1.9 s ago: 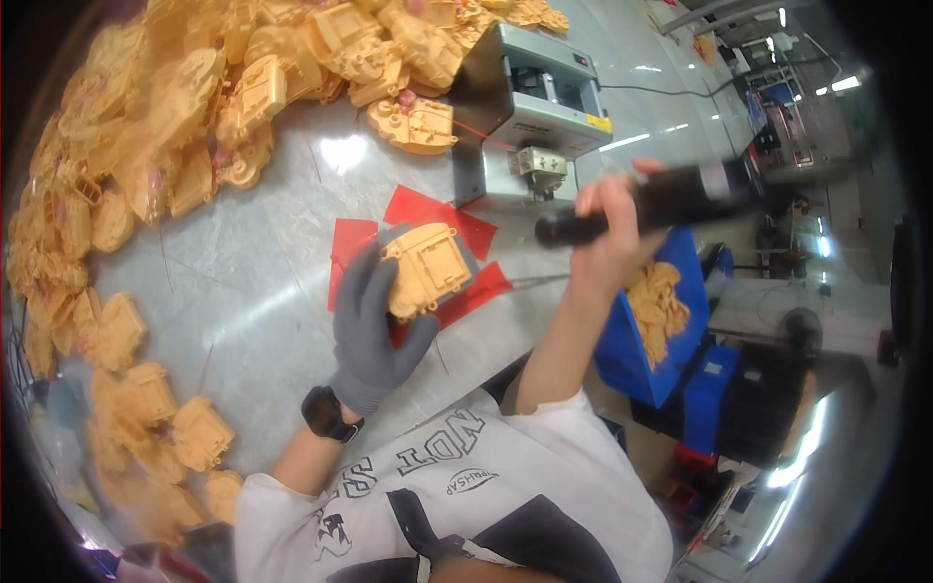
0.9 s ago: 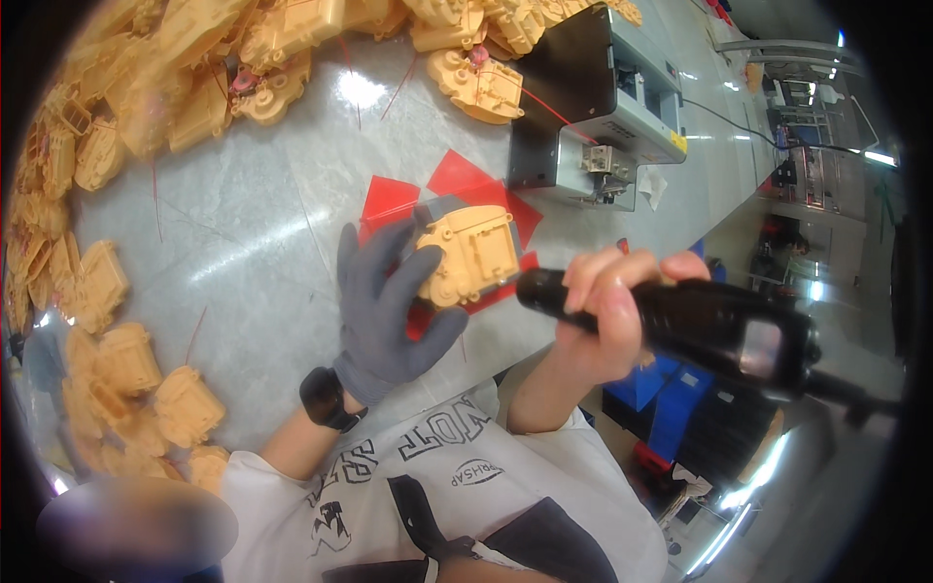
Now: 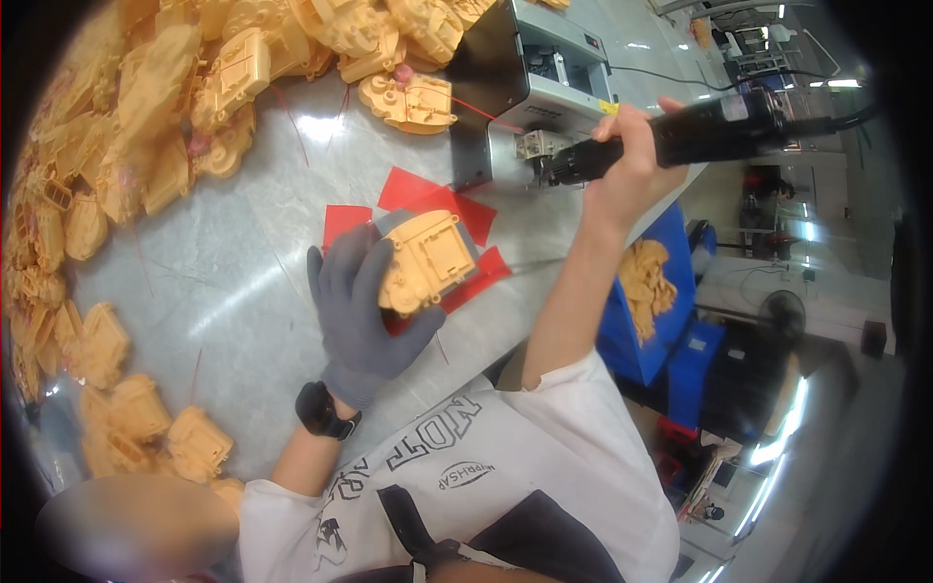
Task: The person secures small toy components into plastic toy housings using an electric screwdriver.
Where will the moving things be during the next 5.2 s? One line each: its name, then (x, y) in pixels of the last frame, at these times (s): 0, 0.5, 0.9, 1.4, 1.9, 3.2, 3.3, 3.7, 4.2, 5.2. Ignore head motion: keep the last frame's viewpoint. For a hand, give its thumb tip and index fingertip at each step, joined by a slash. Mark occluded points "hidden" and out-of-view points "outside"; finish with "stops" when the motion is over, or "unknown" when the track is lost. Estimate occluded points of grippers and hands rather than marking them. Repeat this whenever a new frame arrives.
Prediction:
black electric screwdriver: (674, 140) (591, 356) (556, 334) (547, 336) (541, 348) (562, 227) (544, 217) (499, 184) (593, 217) (620, 271)
left hand: (422, 308)/(390, 241) (425, 303)/(395, 243) (426, 308)/(395, 243) (428, 306)/(397, 244) (430, 306)/(397, 240) (423, 308)/(375, 235) (424, 311)/(373, 237) (430, 316)/(381, 240) (449, 282)/(407, 223) (83, 395)/(53, 381)
right hand: (628, 105)/(657, 98) (516, 363)/(589, 274) (492, 341)/(556, 252) (486, 334)/(566, 272) (439, 340)/(495, 298) (476, 205)/(534, 109) (466, 201)/(515, 106) (409, 187)/(481, 105) (588, 195)/(609, 143) (630, 249)/(633, 209)

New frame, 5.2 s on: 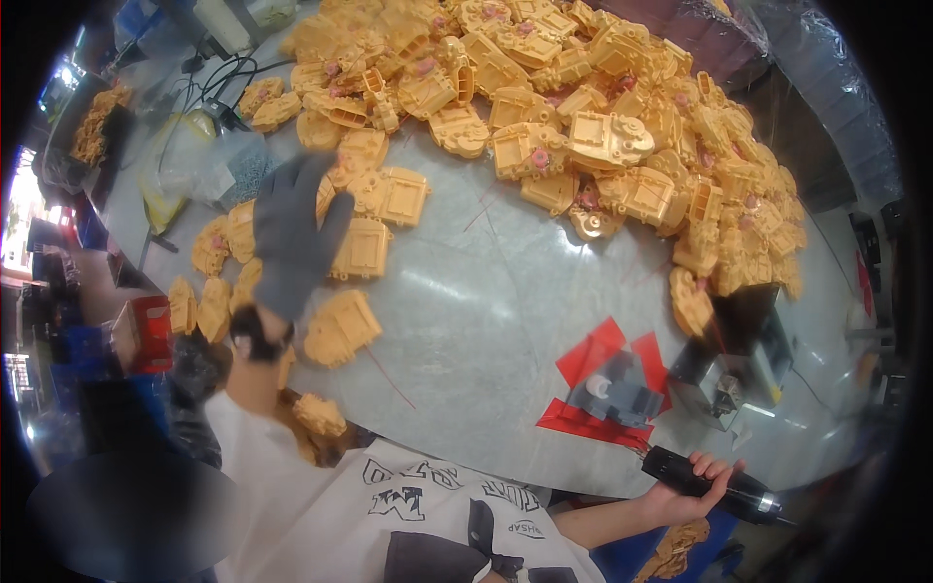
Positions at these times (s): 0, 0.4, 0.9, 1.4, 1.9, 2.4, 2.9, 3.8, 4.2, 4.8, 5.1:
black electric screwdriver: (710, 485) (704, 505) (694, 523) (694, 521) (776, 471) (776, 429) (754, 496) (753, 494) (762, 489) (768, 444) (740, 472)
yellow plastic toy housing: (363, 153) (385, 128) (609, 382) (626, 392) (628, 396) (634, 397) (627, 392) (620, 391) (626, 390) (637, 394) (628, 392)
left hand: (341, 196)/(331, 154) (388, 149)/(382, 133) (615, 372)/(626, 346) (628, 377)/(637, 355) (636, 371)/(654, 345) (681, 377)/(698, 362) (669, 390)/(675, 375) (663, 384)/(666, 372) (669, 372)/(668, 368) (653, 376)/(670, 353) (600, 418)/(638, 367)
right hand: (727, 474)/(743, 454) (720, 495)/(736, 479) (704, 515)/(724, 498) (701, 511)/(720, 499) (784, 437)/(804, 444) (767, 400)/(787, 401) (763, 488)/(796, 466) (761, 490)/(793, 465) (770, 476)/(799, 460) (761, 418)/(784, 415) (719, 453)/(766, 426)

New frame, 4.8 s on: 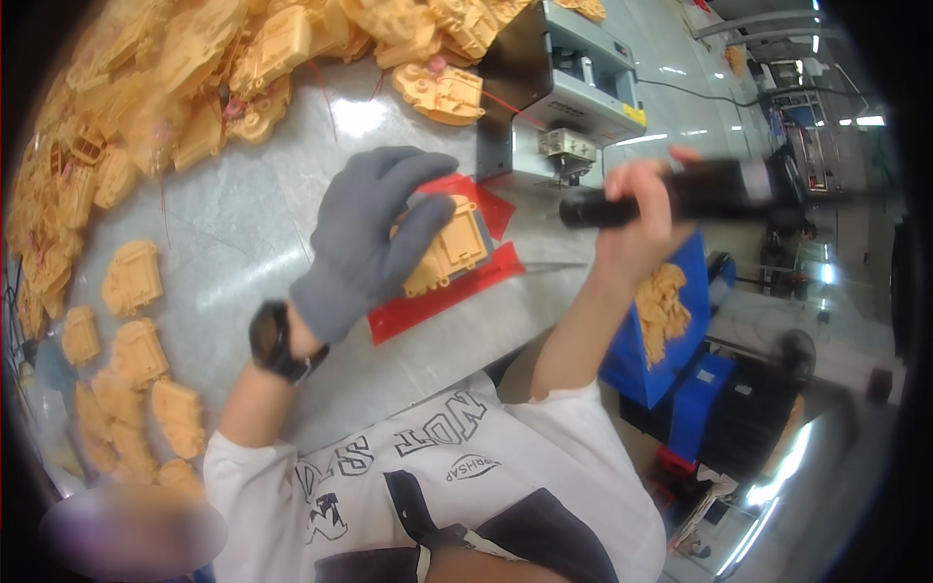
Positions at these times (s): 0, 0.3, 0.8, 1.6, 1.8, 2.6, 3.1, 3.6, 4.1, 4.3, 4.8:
black electric screwdriver: (678, 195) (652, 276) (628, 254) (612, 263) (661, 270) (596, 341) (559, 318) (548, 303) (534, 297) (550, 297) (716, 188)
left hand: (440, 214)/(442, 171) (438, 291)/(420, 215) (436, 295)/(421, 225) (437, 296)/(421, 228) (437, 297)/(424, 229) (437, 294)/(423, 226) (439, 291)/(426, 224) (435, 295)/(421, 226) (435, 296)/(423, 227) (439, 295)/(425, 224) (440, 296)/(418, 230)
right hand: (642, 168)/(676, 146) (594, 266)/(651, 181) (567, 236)/(625, 173) (518, 262)/(584, 214) (632, 255)/(682, 210) (503, 324)/(592, 264) (458, 304)/(524, 250) (435, 299)/(502, 236) (434, 317)/(498, 242) (435, 321)/(501, 255) (679, 141)/(726, 130)

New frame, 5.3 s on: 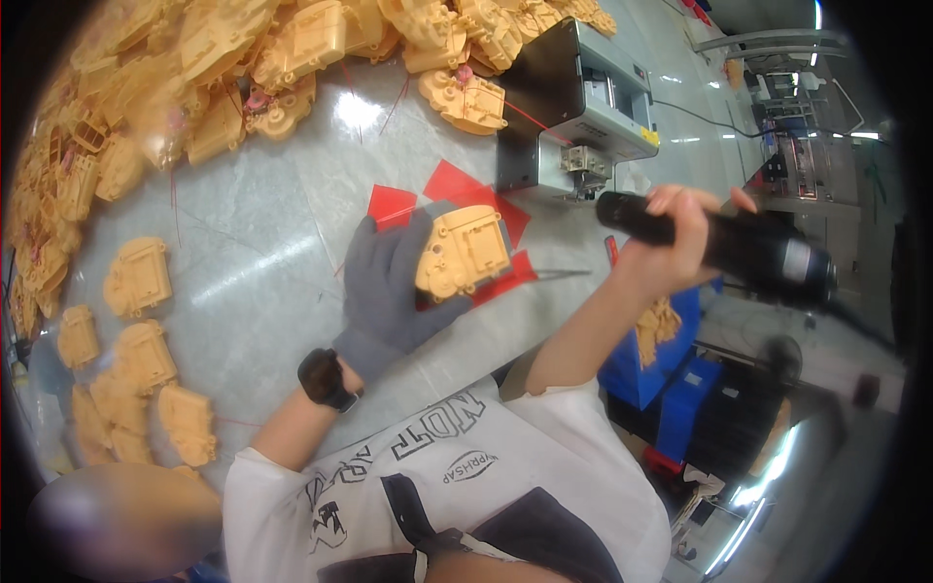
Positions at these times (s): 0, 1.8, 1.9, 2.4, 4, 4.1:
black electric screwdriver: (714, 242) (586, 192) (582, 185) (640, 275) (623, 339) (628, 344)
left hand: (458, 294)/(428, 211) (464, 304)/(427, 224) (468, 301)/(421, 222) (474, 284)/(432, 208) (407, 280)/(392, 222) (428, 270)/(417, 218)
right hand: (686, 198)/(737, 188) (480, 185)/(563, 128) (483, 185)/(563, 128) (628, 241)/(649, 202) (616, 336)/(633, 292) (619, 338)/(636, 297)

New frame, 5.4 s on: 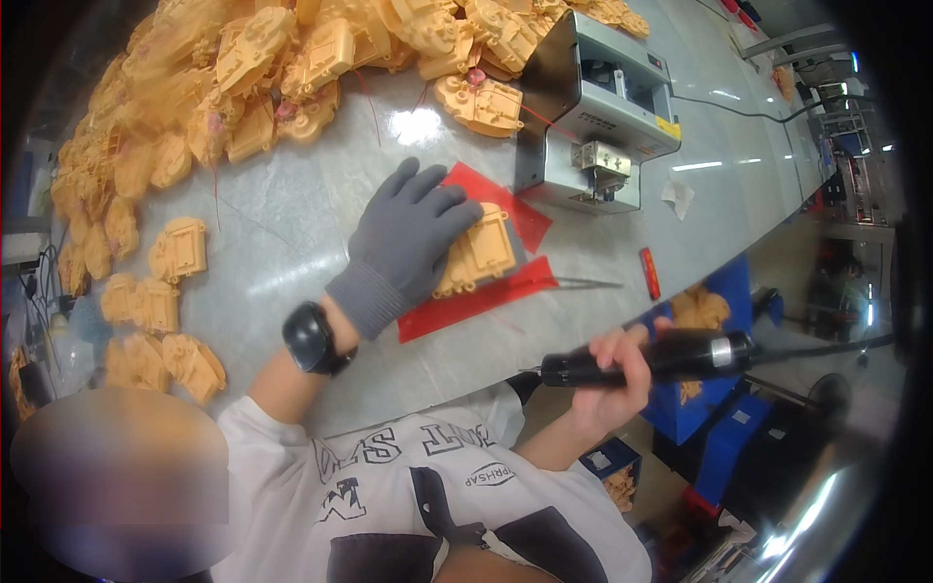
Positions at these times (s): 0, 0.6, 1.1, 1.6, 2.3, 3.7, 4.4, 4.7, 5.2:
black electric screwdriver: (649, 361) (751, 209) (681, 288) (637, 278) (619, 272) (542, 335) (563, 299) (724, 286) (685, 279)
left hand: (440, 234)/(472, 205) (486, 282)/(473, 213) (464, 300)/(447, 229) (457, 303)/(443, 231) (460, 302)/(445, 230) (464, 301)/(445, 226) (466, 302)/(450, 227) (459, 302)/(437, 232) (464, 297)/(429, 217)
right hand: (633, 351)/(659, 317) (719, 162)/(754, 152) (649, 273)/(700, 208) (586, 267)/(642, 204) (549, 259)/(613, 226) (478, 312)/(564, 261) (466, 289)/(540, 240) (695, 244)/(744, 218) (634, 249)/(684, 199)

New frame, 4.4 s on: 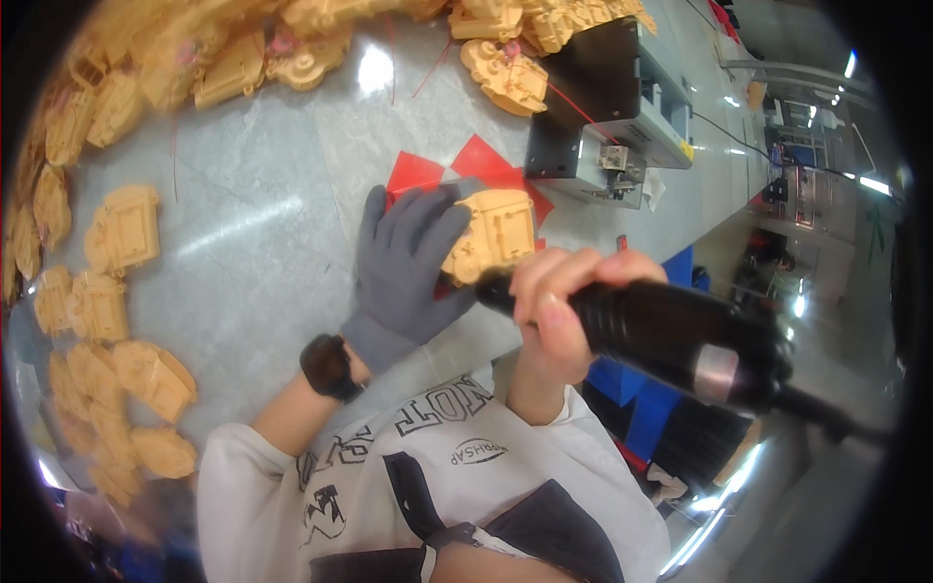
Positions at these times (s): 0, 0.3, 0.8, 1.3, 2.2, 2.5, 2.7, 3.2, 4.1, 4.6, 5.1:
black electric screwdriver: (641, 324) (723, 302) (704, 299) (672, 234) (651, 207) (661, 276) (678, 282) (628, 279) (648, 337) (675, 344) (654, 355)
yellow plastic toy housing: (488, 235) (486, 239) (484, 236) (480, 242) (483, 234) (503, 234) (491, 263) hidden hidden hidden hidden
yellow plastic toy housing: (51, 204) (51, 204) (51, 204) (51, 204) (51, 204) (51, 204) (51, 204) (51, 204) (463, 245) (504, 234) (491, 232)
left hand: (471, 288)/(473, 213) (461, 286)/(455, 216) (466, 281)/(446, 199) (472, 281)/(446, 200) (478, 288)/(450, 198) (498, 251)/(479, 193) (471, 272)/(468, 223) (127, 379)/(89, 349) (453, 253)/(457, 195) (483, 232)/(524, 186) (470, 230)/(523, 186)
right hand: (538, 302)/(620, 265) (710, 268)/(744, 250) (672, 271)/(712, 233) (576, 193)/(640, 147) (537, 180)/(607, 137) (670, 262)/(681, 235) (688, 272)/(701, 236) (626, 273)/(638, 234) (645, 331)/(662, 298) (670, 339)/(691, 307) (648, 346)/(667, 322)

